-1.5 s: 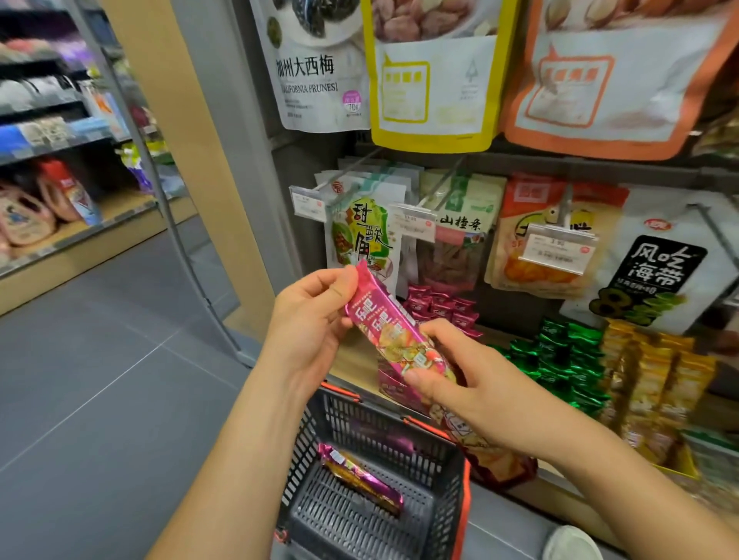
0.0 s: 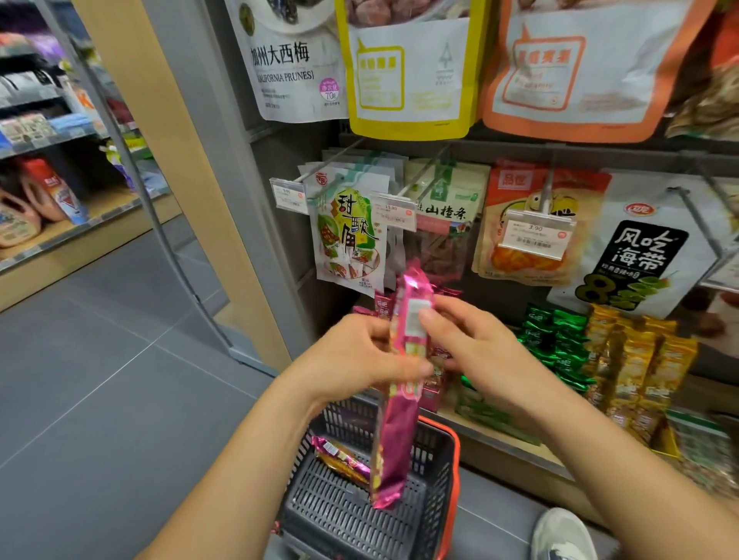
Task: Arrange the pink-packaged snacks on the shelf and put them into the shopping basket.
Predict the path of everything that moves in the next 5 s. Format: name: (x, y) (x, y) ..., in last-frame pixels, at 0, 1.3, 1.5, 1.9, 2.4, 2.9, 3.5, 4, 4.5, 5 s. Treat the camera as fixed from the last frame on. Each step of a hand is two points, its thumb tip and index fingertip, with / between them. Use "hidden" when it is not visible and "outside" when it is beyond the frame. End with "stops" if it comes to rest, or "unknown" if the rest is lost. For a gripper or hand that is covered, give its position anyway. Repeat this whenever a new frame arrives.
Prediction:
long pink snack packet: (401, 387) (436, 379) (438, 378) (433, 375) (446, 383) (406, 367) (404, 329) (410, 331) (400, 388) (375, 344)
left hand: (433, 368)/(427, 354) (415, 365)/(413, 335) (385, 363)/(393, 329) (376, 351)/(379, 347) (407, 345)/(400, 336) (319, 298)/(330, 311) (324, 305)/(328, 309) (346, 331)/(352, 336) (414, 376)/(434, 325) (390, 315)/(376, 303)
right hand: (418, 312)/(399, 308) (405, 391)/(403, 363) (414, 395)/(417, 372) (412, 397)/(426, 364) (424, 392)/(434, 353) (423, 382)/(402, 350) (462, 336)/(456, 311) (469, 303)/(463, 278) (415, 338)/(411, 344) (432, 302)/(424, 286)

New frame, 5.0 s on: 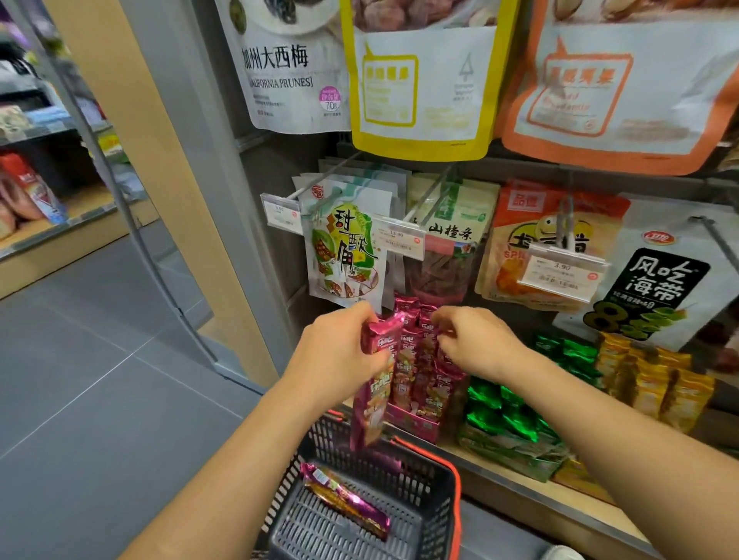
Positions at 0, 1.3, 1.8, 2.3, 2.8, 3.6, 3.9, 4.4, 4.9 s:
long pink snack packet: (375, 384) (407, 385) (405, 391) (402, 397) stops
long pink snack packet: hidden (476, 346) (477, 433) (491, 428) (502, 424) (462, 399) (466, 386) (492, 379) (460, 409)
left hand: (393, 352)/(378, 340) (392, 372)/(409, 350) (469, 351)/(469, 349) (425, 319)/(436, 326) (448, 333)/(449, 327) (430, 322)/(418, 303) (486, 362)/(479, 353) (494, 457)/(487, 428) (410, 484)/(416, 448)
right hand: (437, 334)/(428, 314) (490, 314)/(496, 270) (464, 365)/(480, 335) (453, 363)/(434, 344) (441, 382)/(438, 337) (447, 375)/(433, 382) (466, 377)/(451, 389) (508, 326)/(486, 327) (497, 340)/(495, 329)

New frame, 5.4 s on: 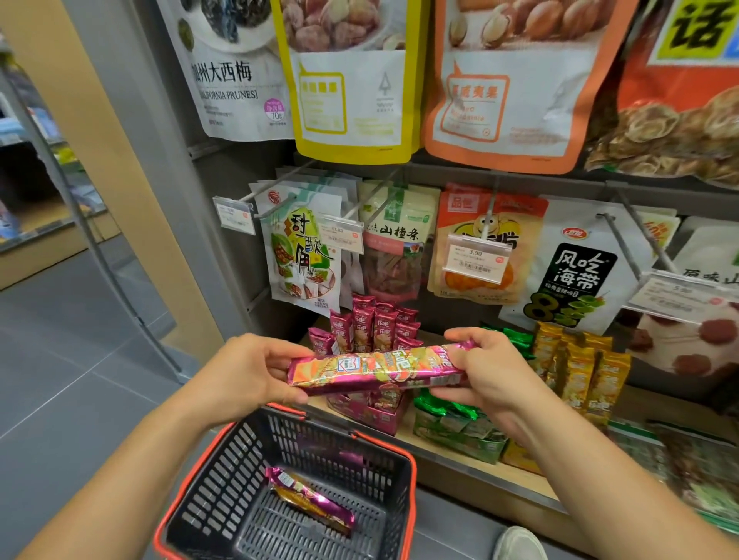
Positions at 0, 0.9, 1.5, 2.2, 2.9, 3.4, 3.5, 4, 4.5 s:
long pink snack packet: (383, 368) (376, 343) (368, 349) (379, 351) (400, 320) (376, 331) (379, 335) (380, 326) hidden
left hand: (304, 405)/(318, 356) (282, 345)/(288, 354) (284, 361)/(293, 357) (339, 399)/(321, 389) (357, 388)/(366, 359) (352, 366)/(358, 354) (360, 364)/(363, 351) (369, 366)/(379, 332) (385, 373)/(377, 347)
right hand: (446, 349)/(439, 334) (411, 354)/(426, 315) (409, 339)/(417, 320) (435, 315)/(426, 300) (428, 305)/(421, 275) (386, 324)/(379, 297) (385, 329)/(379, 309) (392, 326)/(380, 324) (383, 327)/(386, 320)

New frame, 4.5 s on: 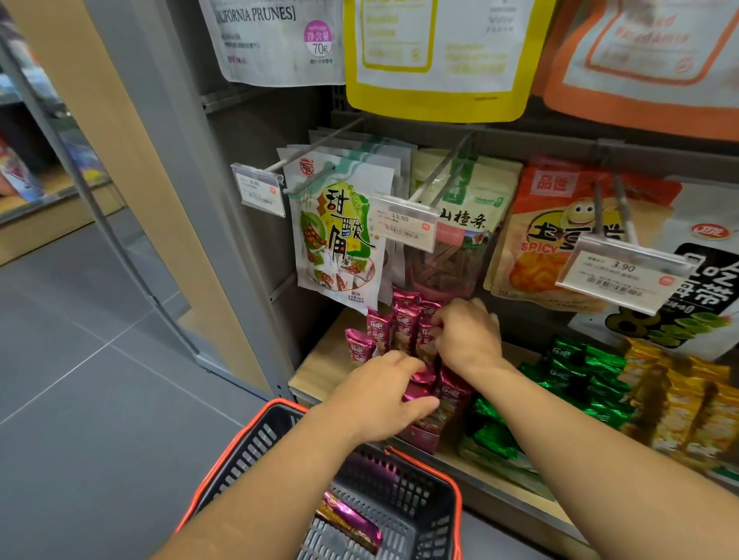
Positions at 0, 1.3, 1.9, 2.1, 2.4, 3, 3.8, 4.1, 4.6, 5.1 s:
long pink snack packet: hidden (458, 514) (463, 493) (467, 487) (453, 461) (460, 451) (373, 396) (369, 375) (359, 373) (363, 368)
left hand: (438, 397)/(425, 358) (404, 416)/(416, 306) (379, 365)/(384, 347) (387, 355)/(391, 359) (361, 324)/(373, 350) (387, 331)/(392, 342) (337, 307)/(325, 295) (301, 293)/(298, 302) (311, 299)/(322, 317) (316, 312)/(315, 315)
right hand: (430, 331)/(434, 323) (441, 404)/(396, 440) (425, 407)/(422, 443) (427, 430)/(435, 437) (388, 443)/(440, 419) (397, 439)/(416, 386) (386, 490)/(383, 397) (401, 451)/(422, 376) (442, 447)/(435, 398) (447, 439)/(449, 435)

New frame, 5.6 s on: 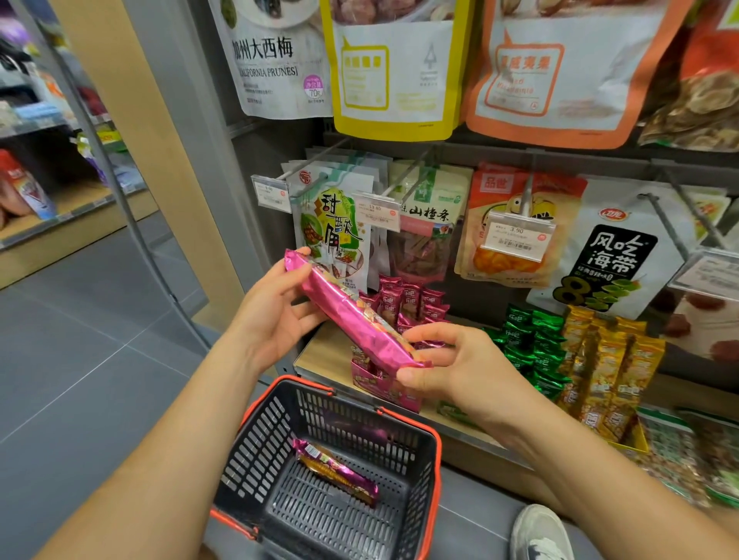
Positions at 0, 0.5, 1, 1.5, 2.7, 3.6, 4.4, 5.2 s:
long pink snack packet: (354, 319) (348, 331) (377, 350) (426, 337) (409, 275) (406, 298) hidden hidden
long pink snack packet: hidden hidden hidden hidden hidden hidden (402, 272) (406, 388)
left hand: (314, 263)/(315, 250) (314, 280)/(307, 296) (364, 293)/(358, 266) (425, 354)/(429, 306) (418, 343)/(415, 313) (393, 353)/(401, 301) (427, 345)/(409, 311) (407, 337)/(414, 301)
right hand: (392, 382)/(400, 339) (383, 377)/(378, 333) (391, 406)/(394, 358) (421, 300)/(441, 236) (419, 268)/(404, 233) (404, 297)/(403, 305) (416, 269)/(413, 254) (404, 301)/(398, 288)

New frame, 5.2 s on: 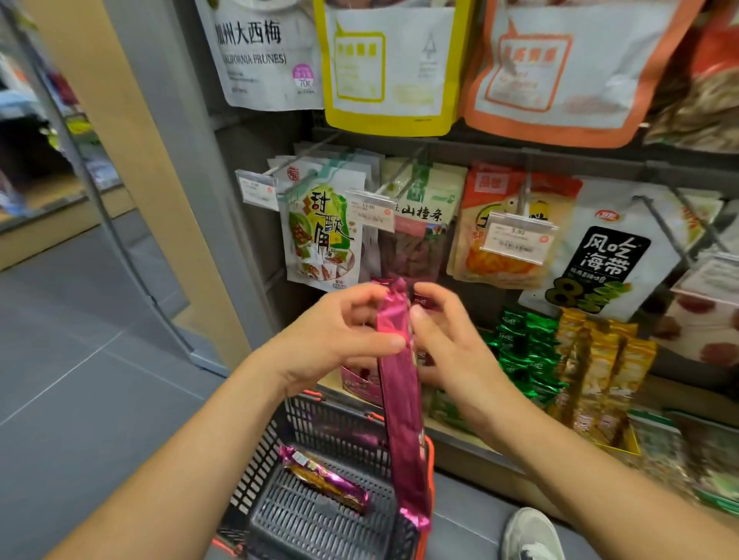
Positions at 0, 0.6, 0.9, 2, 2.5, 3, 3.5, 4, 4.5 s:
long pink snack packet: (403, 398) (397, 380) (409, 377) (339, 332) (322, 330) (331, 305) (361, 322) (383, 388) (402, 331)
left hand: (404, 344)/(410, 306) (340, 287)/(347, 265) (352, 281)/(362, 285) (283, 262)/(289, 268) (267, 260)/(274, 261) (303, 260)/(310, 263) (396, 341)/(384, 325) (370, 439)/(391, 396) (317, 360)/(325, 332)
right hand: (400, 306)/(393, 292) (372, 317)/(359, 347) (368, 337)/(373, 333) (365, 356)/(357, 362) (365, 392)/(368, 402) (385, 365)/(392, 373) (390, 379)/(391, 389) (424, 314)/(424, 333) (466, 333)/(459, 319)

